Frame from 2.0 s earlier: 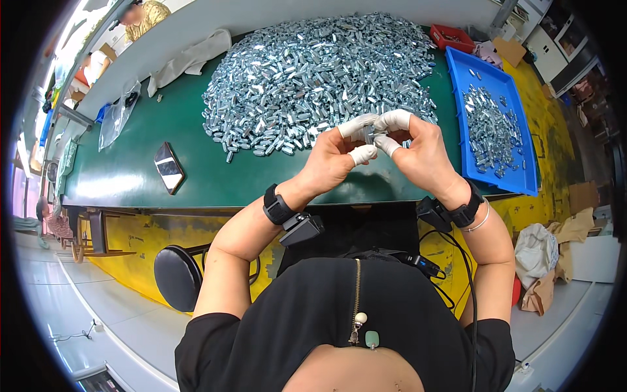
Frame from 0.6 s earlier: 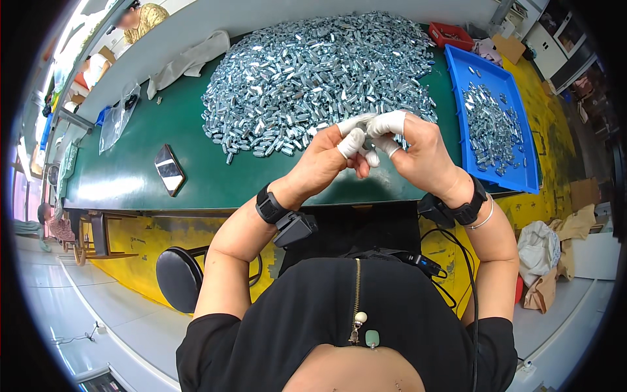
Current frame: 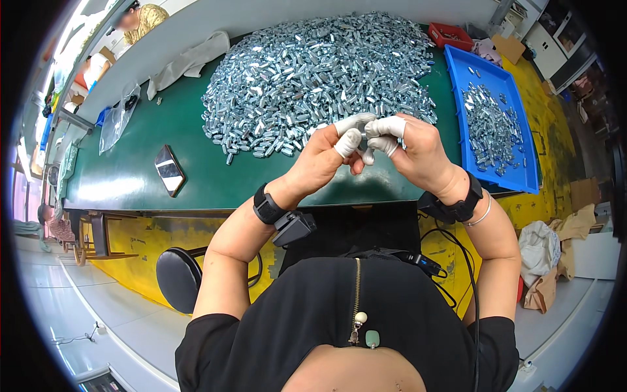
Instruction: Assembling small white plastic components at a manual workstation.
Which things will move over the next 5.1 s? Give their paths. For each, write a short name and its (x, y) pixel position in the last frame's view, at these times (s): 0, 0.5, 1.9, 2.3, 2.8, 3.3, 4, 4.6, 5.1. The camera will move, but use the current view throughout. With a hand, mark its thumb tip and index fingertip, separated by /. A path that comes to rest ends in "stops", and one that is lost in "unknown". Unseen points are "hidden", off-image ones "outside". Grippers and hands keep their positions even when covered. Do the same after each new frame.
left hand: (357, 130)/(376, 127) (370, 144)/(372, 110) (345, 143)/(350, 130) (354, 139)/(374, 138) (366, 158)/(371, 127) (310, 119)/(315, 111) (348, 140)/(351, 126) (352, 137)/(371, 143) (366, 157)/(371, 128)
right hand: (379, 140)/(372, 131) (375, 134)/(378, 131) (400, 140)/(398, 128) (378, 148)/(374, 134) (380, 150)/(381, 143) (463, 127)/(465, 123) (394, 144)/(394, 138) (371, 139)/(366, 128) (379, 150)/(376, 136)

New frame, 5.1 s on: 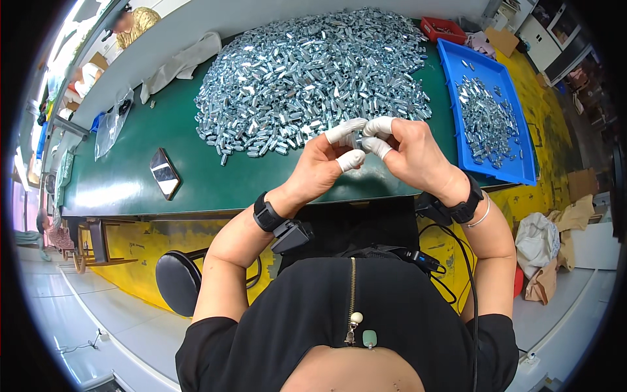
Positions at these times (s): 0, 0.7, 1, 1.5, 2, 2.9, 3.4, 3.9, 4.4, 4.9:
small shiny silver-blue component: hidden hidden hidden hidden hidden (360, 139) (362, 147) (372, 142) (376, 140) hidden
left hand: (361, 153)/(365, 124) (360, 157)/(359, 117) (358, 157)/(360, 120) (337, 118)/(339, 105) (339, 135)/(338, 116) (363, 152)/(368, 126) (365, 163)/(368, 126) (370, 159)/(376, 124) (377, 152)/(385, 122) (337, 129)/(338, 110)
right hand: (374, 146)/(370, 131) (364, 139)/(366, 133) (361, 137)/(367, 140) (453, 115)/(456, 110) (385, 145)/(386, 143) (380, 142)/(373, 130) (370, 140)/(376, 149) (382, 137)/(386, 160) (384, 135)/(384, 147) (436, 128)/(438, 125)

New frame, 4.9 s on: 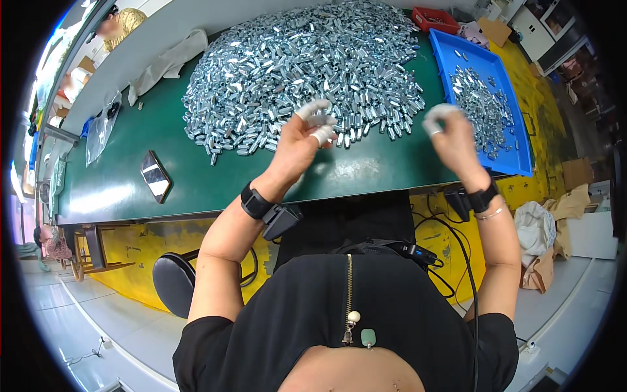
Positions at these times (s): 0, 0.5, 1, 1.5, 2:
small shiny silver-blue component: hidden (360, 127) (355, 138) stops
left hand: (328, 124)/(329, 104) (343, 136)/(352, 128) (353, 140)/(366, 124) (360, 154)/(362, 119) (358, 153)/(360, 119)
right hand: (430, 121)/(433, 117) (367, 138)/(365, 124) (369, 135)/(364, 123) (371, 139)/(373, 131) (366, 139)/(361, 130)

